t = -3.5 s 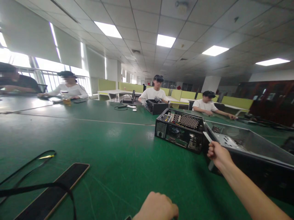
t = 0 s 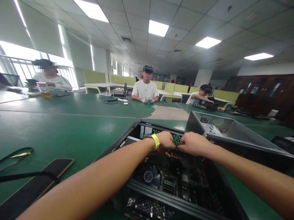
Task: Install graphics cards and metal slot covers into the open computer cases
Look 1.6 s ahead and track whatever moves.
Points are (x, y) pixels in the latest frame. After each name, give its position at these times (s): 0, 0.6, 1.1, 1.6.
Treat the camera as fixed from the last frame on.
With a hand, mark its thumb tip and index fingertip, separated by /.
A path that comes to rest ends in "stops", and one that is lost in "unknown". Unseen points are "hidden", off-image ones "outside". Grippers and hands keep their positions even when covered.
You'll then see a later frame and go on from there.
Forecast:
black open computer case: (168, 174) (167, 173) (166, 169) hidden
right hand: (179, 147)/(183, 149) (173, 160)/(172, 159) (179, 189)/(175, 184) unknown

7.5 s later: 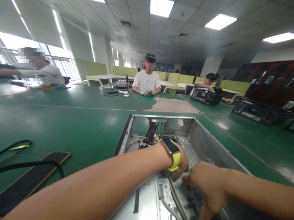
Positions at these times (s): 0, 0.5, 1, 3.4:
open computer case with silver interior: (177, 168) (177, 168) (177, 168) (173, 141)
left hand: (171, 180)/(171, 175) (175, 170)/(177, 165) (164, 163)/(165, 156) (141, 146)/(139, 133)
right hand: outside/(190, 189) (196, 206)/(193, 193) (197, 208)/(192, 192) (183, 146)/(180, 138)

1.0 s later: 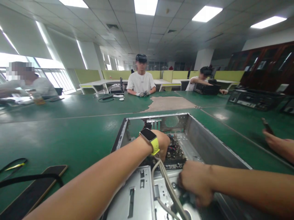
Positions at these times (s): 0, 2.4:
open computer case with silver interior: (172, 168) (165, 141)
left hand: (160, 164)/(160, 157) (135, 150)/(132, 137)
right hand: (198, 204)/(192, 188) (178, 144)/(174, 137)

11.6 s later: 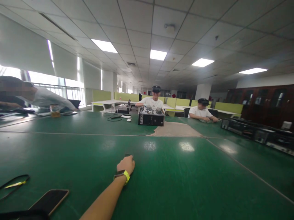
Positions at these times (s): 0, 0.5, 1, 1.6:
thin dark metal slot cover: (128, 155) (143, 184) outside (182, 215)

